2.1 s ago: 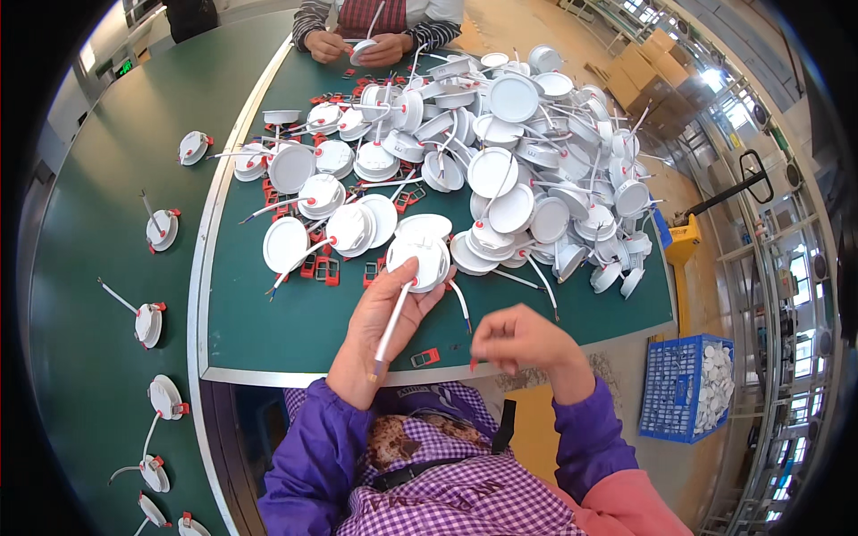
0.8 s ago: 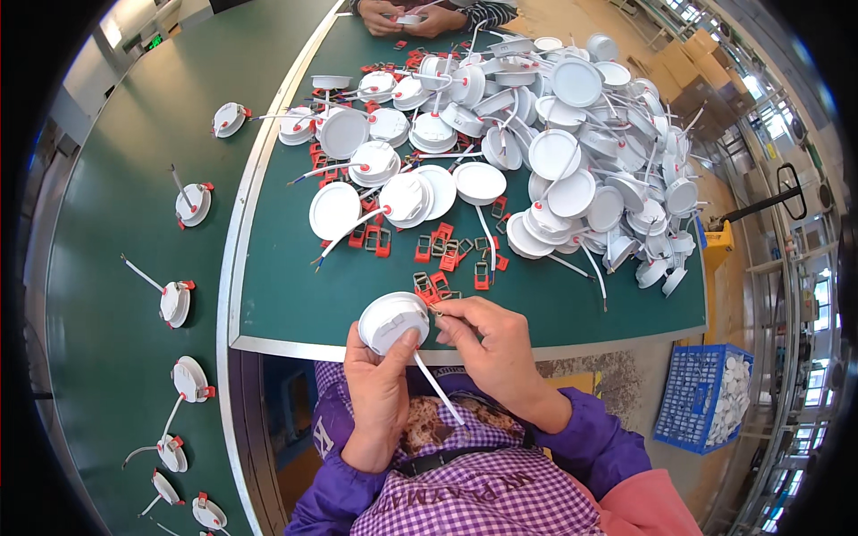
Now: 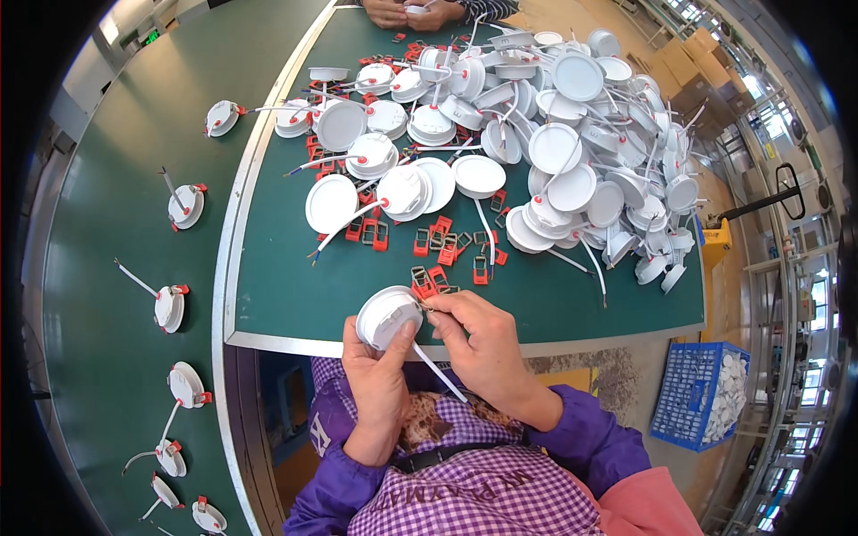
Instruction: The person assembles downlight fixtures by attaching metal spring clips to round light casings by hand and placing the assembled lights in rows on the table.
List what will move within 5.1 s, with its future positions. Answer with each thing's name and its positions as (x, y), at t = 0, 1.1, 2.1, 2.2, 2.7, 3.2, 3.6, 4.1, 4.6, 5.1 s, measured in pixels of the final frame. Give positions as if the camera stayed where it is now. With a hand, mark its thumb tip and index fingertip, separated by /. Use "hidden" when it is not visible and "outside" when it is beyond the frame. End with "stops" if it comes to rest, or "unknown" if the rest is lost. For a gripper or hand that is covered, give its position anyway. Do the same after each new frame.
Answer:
white round downlight casing with wire: (389, 318) (400, 331) (369, 327) (366, 328) (364, 346) (399, 350) (407, 351) (421, 352) (422, 344) (419, 341)
red metal spring clip: (422, 301) (436, 318) (406, 336) (403, 336) hidden hidden hidden hidden hidden hidden
red metal spring clip: (480, 269) (480, 269) hidden hidden (476, 294) (478, 287) (491, 285) (490, 278) (454, 323) (443, 322)
left hand: (409, 323)/(385, 312) (415, 345)/(400, 316) (357, 354)/(356, 306) (365, 363)/(354, 310) (366, 356)/(357, 325) (402, 356)/(392, 333) (417, 355)/(405, 334) (431, 358)/(418, 336) (437, 349)/(424, 328) (438, 353)/(423, 328)
right hand: (436, 317)/(432, 306) (429, 337)/(439, 276) (492, 272)/(492, 267) (489, 275)/(491, 268) (491, 300)/(489, 287) (483, 305)/(489, 295) (494, 309)/(500, 294) (492, 303)/(494, 294) (472, 328)/(463, 318) (463, 336)/(455, 325)

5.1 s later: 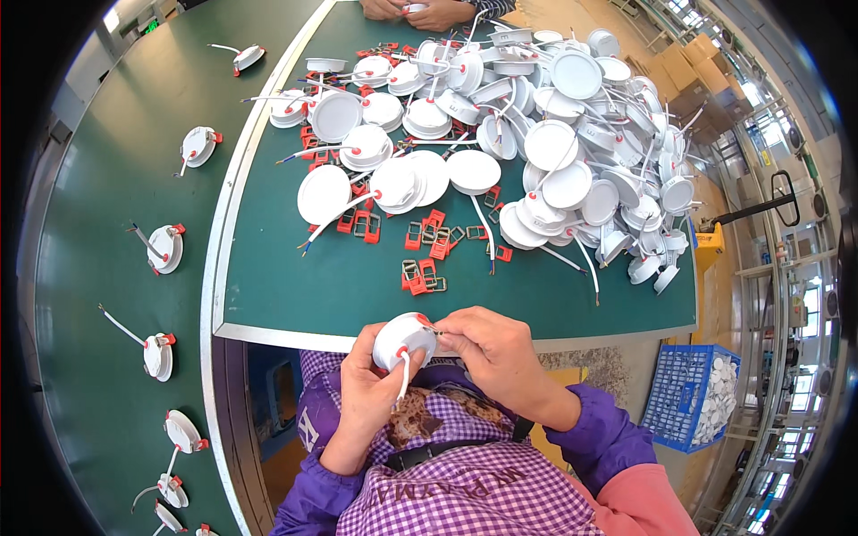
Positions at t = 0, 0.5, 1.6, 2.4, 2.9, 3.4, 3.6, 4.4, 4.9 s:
white round downlight casing with wire: (404, 343) (397, 341) (402, 371) (175, 346) (152, 370) stops
white round downlight casing with wire: (324, 194) (324, 194) (324, 194) (324, 194) (324, 194) (336, 183) (318, 184) (312, 296) (390, 323)
red metal spring clip: (428, 324) (420, 322) (428, 348) (180, 323) (163, 357) stops
red metal spring clip: hidden hidden hidden (412, 279) (415, 277) (428, 273) (439, 273) (435, 290) (451, 283)
left hand: (422, 355)/(408, 330) (414, 356)/(399, 326) (406, 391)/(406, 360) (169, 348)/(160, 341) (289, 217)/(281, 189) (374, 193)/(344, 163) (349, 192)/(318, 164) (318, 302)/(301, 268) (397, 328)/(374, 295)
right hand: (447, 339)/(440, 328) (439, 347)/(433, 329) (432, 372)/(435, 322) (414, 296)/(413, 273) (427, 285)/(416, 271) (431, 276)/(432, 270) (442, 275)/(435, 266) (436, 317)/(439, 302) (451, 294)/(456, 290)

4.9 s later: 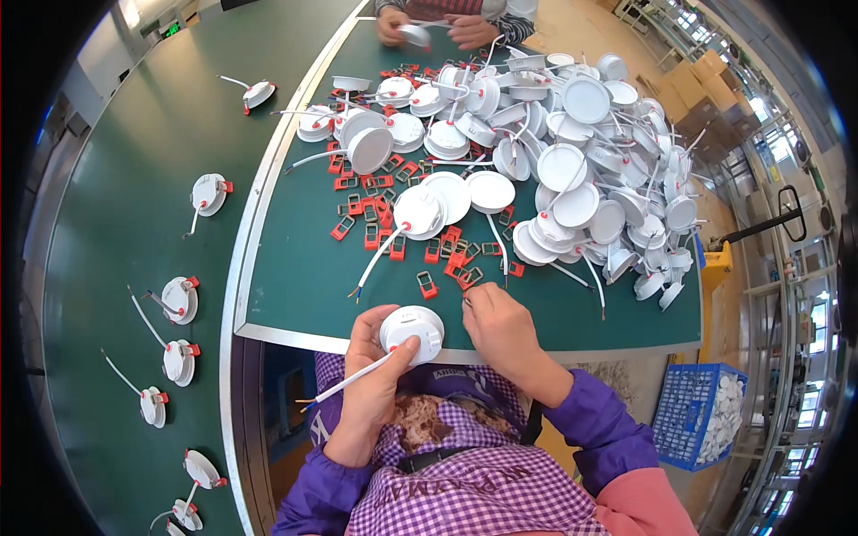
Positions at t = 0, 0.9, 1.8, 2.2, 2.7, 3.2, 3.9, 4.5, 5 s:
white round downlight casing with wire: (412, 335) (424, 335) (426, 335) (430, 332) (428, 333) (424, 348) (408, 353) (379, 329) (409, 319)
red metal spring clip: (468, 300) (439, 318) (440, 313) (443, 314) (444, 312) (446, 327) (417, 326) (368, 298) (393, 299)
left hand: (417, 341)/(395, 309) (440, 339)/(424, 313) (442, 341)/(427, 315) (446, 337)/(429, 312) (445, 338)/(429, 310) (443, 358)/(430, 329) (422, 358)/(405, 329) (376, 338)/(359, 295) (409, 330)/(376, 291)
right hand: (468, 310)/(472, 306) (457, 335)/(449, 320) (463, 339)/(451, 321) (467, 337)/(456, 319) (462, 336)/(455, 322) (448, 349)/(447, 308) (434, 345)/(425, 310) (426, 296)/(430, 283) (421, 284)/(420, 280)

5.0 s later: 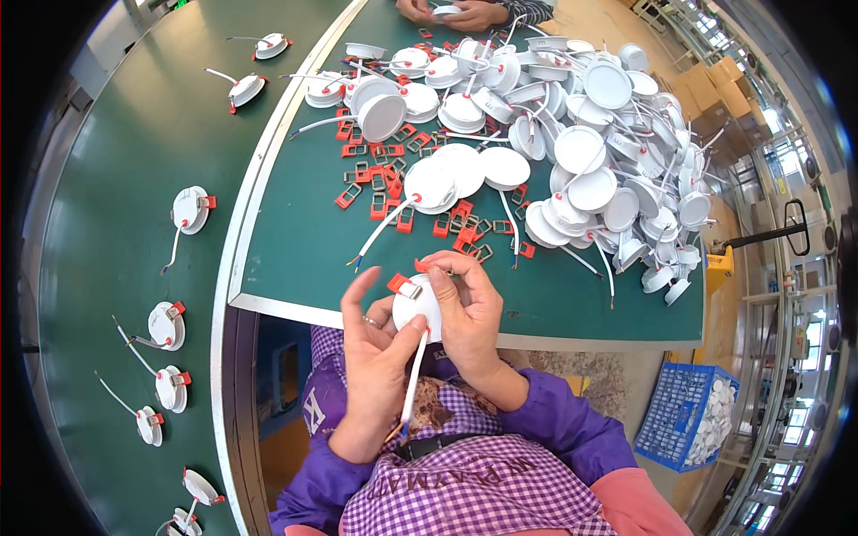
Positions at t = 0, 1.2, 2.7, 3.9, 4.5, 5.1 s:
white round downlight casing with wire: (421, 308) (393, 304) (388, 324) hidden hidden hidden
white round downlight casing with wire: (432, 185) (432, 185) (432, 185) (432, 185) (427, 232) (428, 296)
red metal spring clip: (402, 285) (363, 328) (358, 341) hidden hidden hidden
red metal spring clip: (424, 265) (422, 286) (419, 305) hidden hidden hidden
red metal spring clip: (480, 253) (480, 253) (480, 253) (482, 244) (489, 239) (457, 272)
left hand: (421, 320)/(384, 275) (408, 322)/(389, 295) (399, 344)/(387, 314) (410, 209)/(410, 140) (448, 236)/(423, 211) (448, 296)/(425, 276)
right hand: (434, 271)/(432, 265) (433, 307)/(433, 295) (421, 326)/(418, 294) (492, 267)/(494, 254) (506, 245)/(495, 238) (475, 290)/(469, 278)

